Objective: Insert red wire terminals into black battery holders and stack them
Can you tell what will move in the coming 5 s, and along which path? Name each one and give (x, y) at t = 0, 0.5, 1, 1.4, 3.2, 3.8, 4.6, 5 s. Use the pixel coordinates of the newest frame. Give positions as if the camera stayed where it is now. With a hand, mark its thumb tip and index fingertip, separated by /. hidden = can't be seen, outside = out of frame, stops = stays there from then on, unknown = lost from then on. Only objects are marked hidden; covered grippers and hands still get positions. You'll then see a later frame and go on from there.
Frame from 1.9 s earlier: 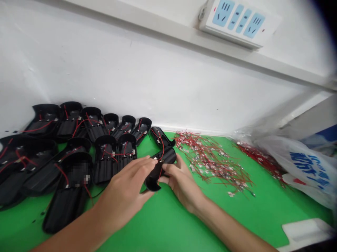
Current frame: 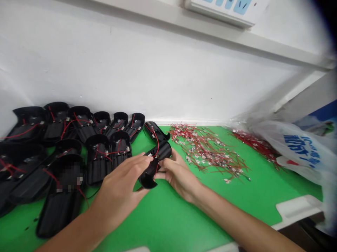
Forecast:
black battery holder: (155, 164) (155, 162) (155, 162) (153, 161) (102, 127) stops
black battery holder: (156, 132) (156, 132) (156, 132) (156, 132) (156, 132) (170, 148) (156, 156) (156, 156)
red wire with metal terminal: hidden hidden hidden hidden (184, 167) (193, 169) (161, 157) (161, 160)
left hand: (149, 179)/(152, 164) (149, 178)/(151, 162) (151, 177)/(150, 163) (148, 176)/(147, 158) (153, 191)/(163, 193) (147, 160)/(158, 165) (149, 157)/(149, 164) (151, 162)/(151, 164)
right hand: (157, 164)/(160, 153) (158, 164)/(161, 152) (157, 163)/(160, 152) (157, 162)/(158, 151) (252, 194)/(247, 187) (197, 169)/(193, 172) (162, 160)/(164, 160) (158, 157)/(161, 164)

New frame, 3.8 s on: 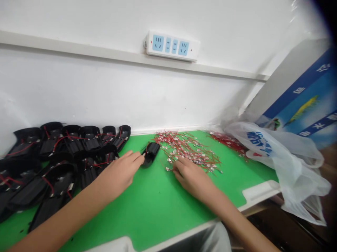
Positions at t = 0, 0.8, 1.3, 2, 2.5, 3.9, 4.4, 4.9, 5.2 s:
black battery holder: (150, 153) (131, 158) (131, 158) (134, 164) (136, 166) stops
red wire with metal terminal: (171, 169) (135, 158) (137, 161) (145, 165) (144, 169) (142, 168) hidden hidden hidden
left hand: (131, 165)/(141, 169) (130, 161)/(130, 167) (132, 165)/(133, 167) (129, 175)/(128, 171) (135, 179)/(127, 178) (139, 181)/(132, 182) (141, 179)/(132, 177) (140, 178)/(132, 179) (141, 177)/(131, 176)
right hand: (177, 170)/(174, 173) (138, 161)/(141, 162) (136, 160)/(140, 165) (147, 163)/(149, 167) (147, 166)/(149, 171) (149, 168)/(150, 175) (149, 167)/(150, 172) (151, 167)/(148, 170) (150, 168)/(147, 170)

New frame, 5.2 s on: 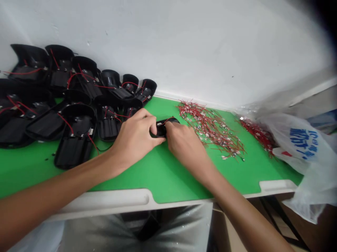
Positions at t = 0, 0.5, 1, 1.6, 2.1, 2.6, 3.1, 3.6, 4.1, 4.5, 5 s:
black battery holder: (164, 128) (164, 128) (160, 123) (160, 124) (161, 124) (165, 120) (166, 121) stops
left hand: (160, 139)/(152, 135) (158, 138)/(152, 135) (154, 137)/(146, 133) (154, 137)/(147, 133) (153, 135)/(148, 133) (153, 131)/(148, 134) (153, 136)/(154, 138) (154, 137)/(157, 137) (155, 137)/(156, 139) stops
right hand: (172, 132)/(166, 134) (168, 129)/(166, 133) (167, 129)/(165, 126) (165, 126)/(162, 127) (164, 137)/(159, 127) (170, 123)/(176, 111) (168, 125)/(175, 114) (168, 125)/(175, 117) stops

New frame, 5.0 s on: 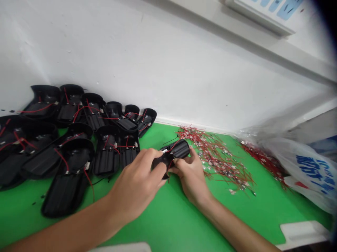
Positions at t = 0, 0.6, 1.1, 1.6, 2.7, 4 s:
right hand: (172, 158)/(178, 147) (173, 154)/(182, 138) (174, 154)/(184, 137) (174, 152)/(184, 136) (175, 153)/(181, 134) (174, 154)/(179, 136)

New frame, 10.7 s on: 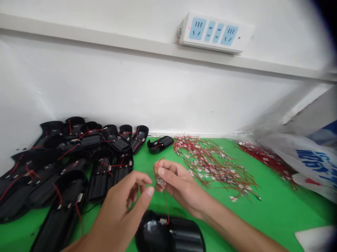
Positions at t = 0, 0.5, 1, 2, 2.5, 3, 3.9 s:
black battery holder: (170, 234) (170, 234) (170, 234) (170, 234) (162, 194) (156, 187) (157, 187)
red wire with metal terminal: (165, 196) (162, 200) (161, 197) (164, 199) (162, 177) (161, 181) (158, 181)
thin black wire with small component: (160, 182) (156, 189) (154, 185) (144, 165) (140, 157) stops
left hand: (152, 190)/(153, 193) (158, 187)/(153, 201) (153, 185)/(146, 197) (153, 217)/(155, 198) (149, 214)/(154, 204) (150, 202)/(152, 195) (156, 206)/(147, 201)
right hand: (158, 169)/(157, 174) (156, 180)/(152, 182) (167, 167)/(167, 178) (160, 174)/(170, 187) (169, 166)/(175, 177) (166, 182)/(169, 191) (165, 185)/(170, 195)

